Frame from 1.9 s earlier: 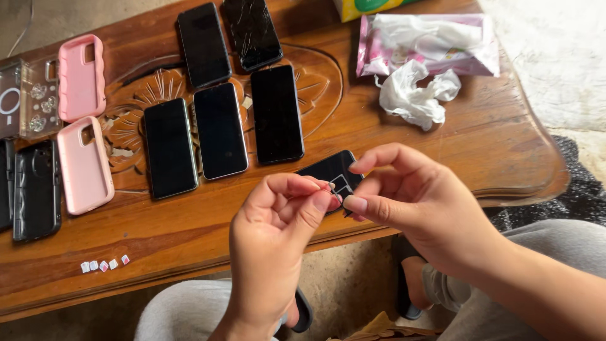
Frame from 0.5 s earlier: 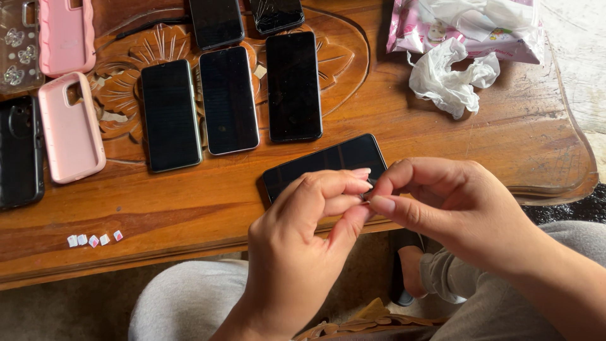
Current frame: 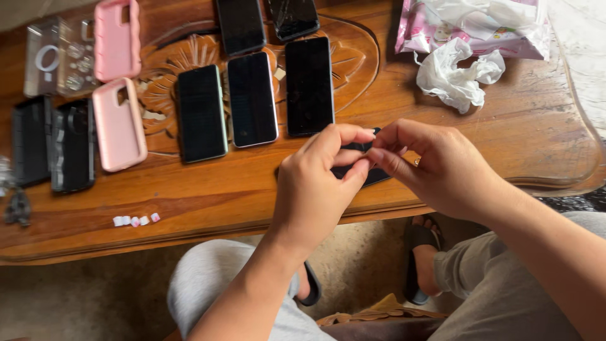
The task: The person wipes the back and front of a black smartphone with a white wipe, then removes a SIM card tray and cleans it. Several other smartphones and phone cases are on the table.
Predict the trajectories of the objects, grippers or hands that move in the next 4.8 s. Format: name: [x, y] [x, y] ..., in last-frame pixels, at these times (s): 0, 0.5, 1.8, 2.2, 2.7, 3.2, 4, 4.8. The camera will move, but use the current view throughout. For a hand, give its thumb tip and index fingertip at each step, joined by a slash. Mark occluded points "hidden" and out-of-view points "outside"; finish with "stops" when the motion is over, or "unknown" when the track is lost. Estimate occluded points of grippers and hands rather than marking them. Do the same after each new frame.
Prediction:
black SIM card tray: [365, 150] [387, 147] [386, 154] [382, 156] [387, 158] [391, 154] [385, 152] [378, 153]
SIM card with gold chip: hidden [398, 138] [399, 148] [400, 150] [398, 143] [387, 144] [387, 140] [412, 130]
left hand: [368, 160]/[364, 136] [384, 167]/[372, 136] [388, 171]/[376, 141] [384, 167]/[380, 135] [385, 165]/[385, 142] [390, 164]/[390, 140] [381, 155]/[383, 140] [379, 162]/[384, 139]
right hand: [375, 157]/[379, 151] [420, 135]/[406, 145] [425, 137]/[412, 147] [419, 144]/[415, 150] [422, 134]/[412, 140] [408, 141]/[399, 143] [406, 141]/[400, 139] [431, 119]/[427, 123]

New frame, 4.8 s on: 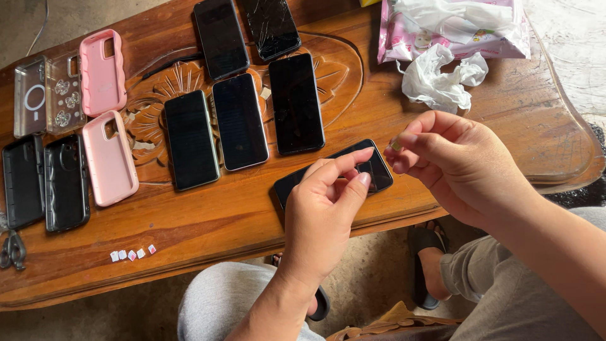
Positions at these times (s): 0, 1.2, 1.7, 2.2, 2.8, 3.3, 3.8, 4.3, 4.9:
black SIM card tray: [365, 170] [377, 172] [380, 174] [371, 178] stops
SIM card with gold chip: [396, 144] hidden hidden [371, 169] stops
left hand: [366, 179]/[370, 155] [370, 177]/[376, 154] [370, 177]/[381, 159] [362, 173]/[369, 158] [361, 174]/[370, 163] [361, 174]/[367, 167] stops
right hand: [413, 132]/[410, 136] [388, 165]/[388, 146] [392, 162]/[389, 141] [397, 157]/[385, 160] [392, 170]/[379, 173] [390, 170]/[379, 173] [384, 177]/[377, 171] [386, 173]/[376, 173] [384, 172]/[378, 175]

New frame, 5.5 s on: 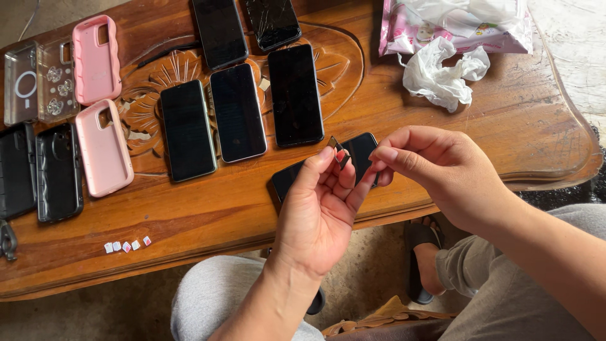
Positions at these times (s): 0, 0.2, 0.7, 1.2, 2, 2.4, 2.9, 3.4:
black SIM card tray: [339, 152] [343, 154] [220, 136] [248, 163] [243, 167] [262, 173] [277, 171] [304, 180]
SIM card with gold chip: [333, 145] [336, 145] [212, 132] [239, 157] [235, 161] [254, 165] [271, 166] [299, 172]
black smartphone: [329, 170] [329, 170] [320, 182] [325, 182] [328, 175] [328, 174] [332, 176] [336, 173]
left hand: [325, 153]/[333, 157] [326, 154]/[334, 159] [209, 141]/[213, 142] [234, 164]/[239, 163] [230, 168]/[235, 166] [248, 172]/[253, 172] [262, 172]/[268, 175] [289, 179]/[294, 178]
right hand: [390, 155]/[377, 160] [389, 153]/[376, 161] [342, 215]/[315, 160] [347, 203]/[324, 152] [350, 197]/[330, 141] [351, 197]/[333, 143] [358, 197]/[335, 149] [359, 196]/[337, 145]

